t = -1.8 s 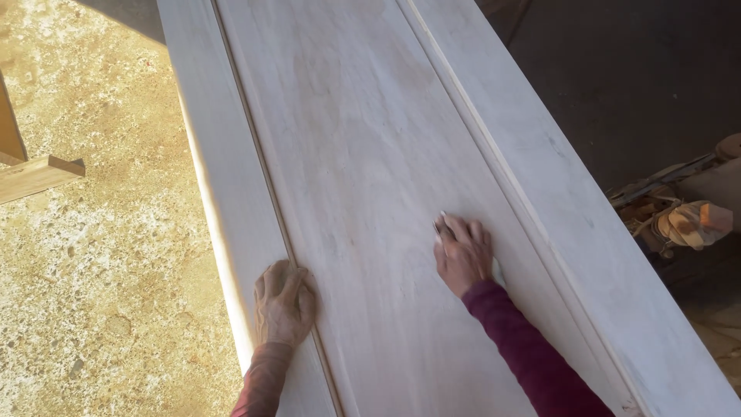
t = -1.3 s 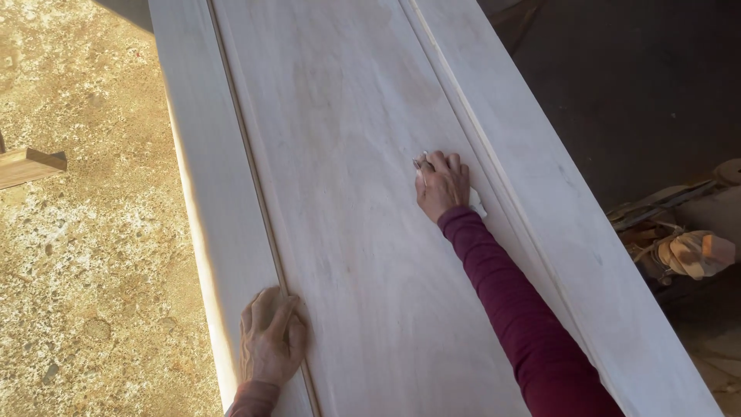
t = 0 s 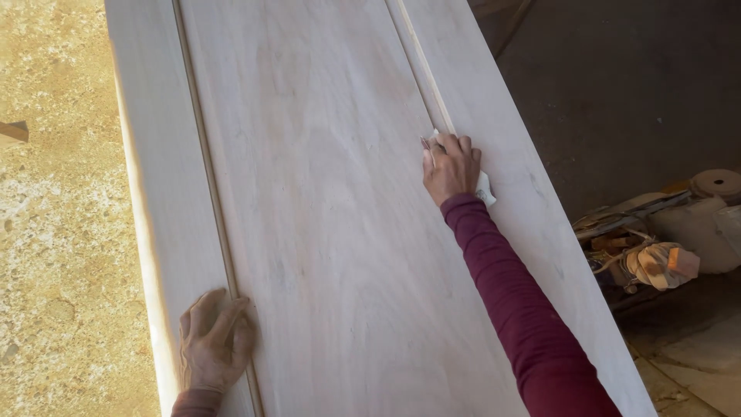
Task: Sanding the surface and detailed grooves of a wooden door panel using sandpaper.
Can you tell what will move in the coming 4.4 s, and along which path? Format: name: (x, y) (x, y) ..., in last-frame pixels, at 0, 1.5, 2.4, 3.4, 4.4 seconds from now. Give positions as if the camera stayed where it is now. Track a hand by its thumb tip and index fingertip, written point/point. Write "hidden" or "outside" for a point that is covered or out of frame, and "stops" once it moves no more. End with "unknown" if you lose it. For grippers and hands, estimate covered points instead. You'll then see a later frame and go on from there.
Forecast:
folded white sandpaper: (463, 170) (528, 277) (466, 139) (467, 132) (547, 386)
left hand: (242, 320)/(244, 302) (245, 328)/(248, 306) (249, 331)/(249, 314) (249, 324)/(251, 312) (266, 336)/(255, 303)
right hand: (429, 160)/(432, 154) (505, 267)/(506, 252) (458, 140)/(473, 139) (462, 134)/(467, 142) (534, 369)/(538, 382)

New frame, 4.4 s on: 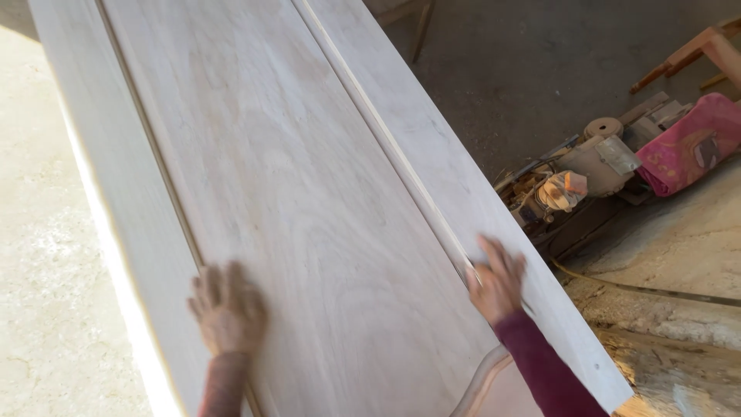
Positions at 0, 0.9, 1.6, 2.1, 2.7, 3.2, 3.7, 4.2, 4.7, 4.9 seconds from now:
folded white sandpaper: (484, 281) (473, 260) (464, 178) (505, 204) (511, 252) (457, 310) (330, 371) (297, 256) (274, 256) (291, 277)
left hand: (248, 287)/(233, 262) (282, 319)/(265, 300) (263, 330)/(242, 315) (281, 314)/(260, 304) (286, 288)/(262, 268) (434, 375)/(425, 340) (343, 386)/(326, 362) (307, 264)/(294, 255) (282, 266)/(274, 258) (300, 289)/(288, 278)
right hand: (472, 272)/(477, 281) (469, 246)/(470, 252) (465, 176)/(466, 179) (502, 203)/(502, 203) (511, 249)/(512, 251) (461, 301)/(464, 300) (409, 332)/(412, 297) (415, 312)/(431, 270) (404, 283)/(423, 242) (405, 280)/(425, 240)

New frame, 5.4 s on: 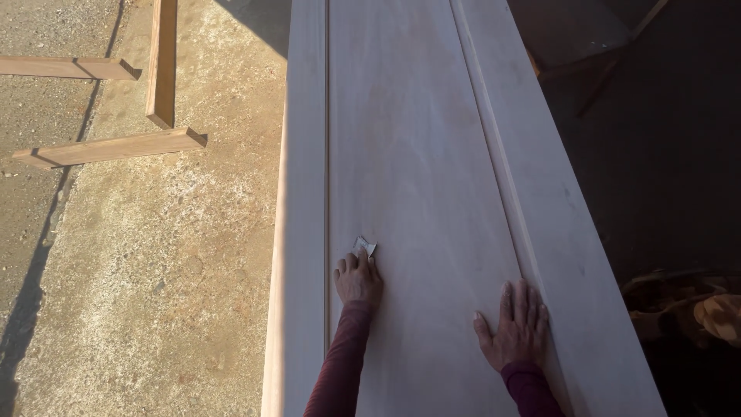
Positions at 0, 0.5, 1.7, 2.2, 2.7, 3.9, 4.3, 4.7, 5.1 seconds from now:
folded white sandpaper: (365, 249) (364, 246) (380, 230) (384, 281) (387, 332) (380, 326) (371, 290) (354, 230) (362, 289)
left hand: (370, 263)/(362, 251) (371, 257)/(366, 248) (382, 242)/(382, 231) (385, 297)/(385, 284) (391, 345)/(387, 331) (384, 346)/(381, 333) (375, 304)/(372, 293) (359, 243)/(357, 238) (368, 300)/(366, 291)
right hand: (477, 314)/(511, 282) (477, 310)/(510, 278) (484, 310)/(515, 278) (481, 310)/(514, 278) (483, 310)/(514, 277) (485, 306)/(515, 274) stops

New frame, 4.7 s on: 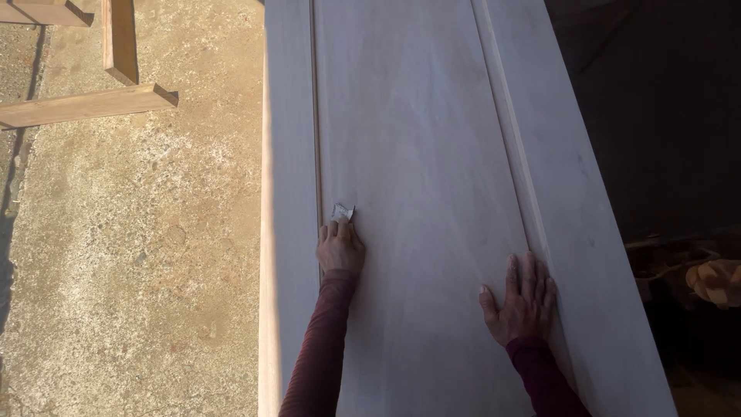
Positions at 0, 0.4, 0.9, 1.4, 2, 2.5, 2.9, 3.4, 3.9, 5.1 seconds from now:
folded white sandpaper: (343, 215) (354, 277) (389, 333) (411, 353) outside outside outside outside outside outside
left hand: (349, 229)/(347, 224) (360, 288)/(358, 279) (393, 352)/(391, 338) (408, 373)/(409, 352) outside outside outside outside outside outside
right hand: (483, 290)/(515, 256) (482, 288)/(513, 255) (483, 289)/(516, 255) (472, 321)/(496, 285) outside outside/(568, 397) outside outside/(662, 395) outside/(695, 405) outside/(680, 414)

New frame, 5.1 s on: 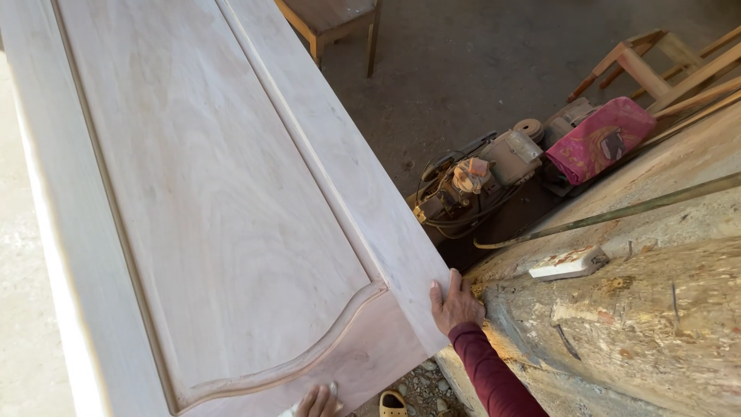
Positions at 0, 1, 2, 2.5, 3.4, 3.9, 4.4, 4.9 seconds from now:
folded white sandpaper: (310, 405) (331, 345) (359, 298) (344, 330) (298, 390) (330, 359) (361, 333) (385, 335)
left hand: (352, 377)/(352, 364) (371, 341)/(372, 316) (389, 296)/(394, 275) (380, 332)/(383, 304) (333, 400)/(346, 365) (364, 370)/(373, 343) (398, 350)/(404, 324) (418, 355)/(424, 332)
right hand: (436, 279)/(456, 265) (444, 273)/(463, 257) (444, 265)/(463, 250) (441, 264)/(461, 249) (441, 261)/(460, 247) (439, 262)/(456, 246) stops

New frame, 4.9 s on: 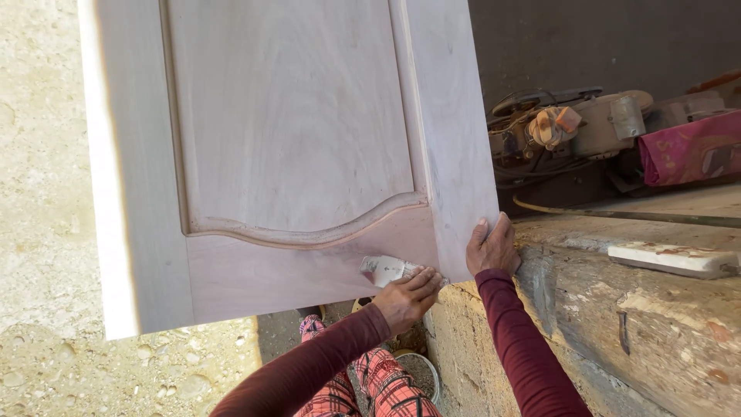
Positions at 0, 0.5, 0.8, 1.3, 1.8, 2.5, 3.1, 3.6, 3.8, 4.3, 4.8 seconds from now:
folded white sandpaper: (394, 271) (397, 274) (305, 286) (306, 287) (345, 286) (296, 288) (293, 275) (282, 275) (353, 244) (286, 277) (190, 258)
left hand: (418, 302)/(434, 283) (430, 300)/(441, 284) (345, 309)/(360, 296) (343, 312)/(354, 295) (377, 314)/(388, 298) (333, 305)/(353, 291) (330, 283)/(346, 265) (320, 287)/(332, 263) (385, 258)/(397, 232) (334, 282)/(336, 260) (239, 233)/(238, 219)
right hand: (483, 221)/(504, 213) (484, 222)/(502, 214) (485, 220)/(502, 213) (488, 220)/(507, 212) (487, 223)/(505, 216) (488, 226)/(506, 217) (487, 225)/(505, 218) (487, 225)/(505, 217) (489, 222)/(508, 214) (495, 225)/(512, 219) (498, 223)/(511, 223)

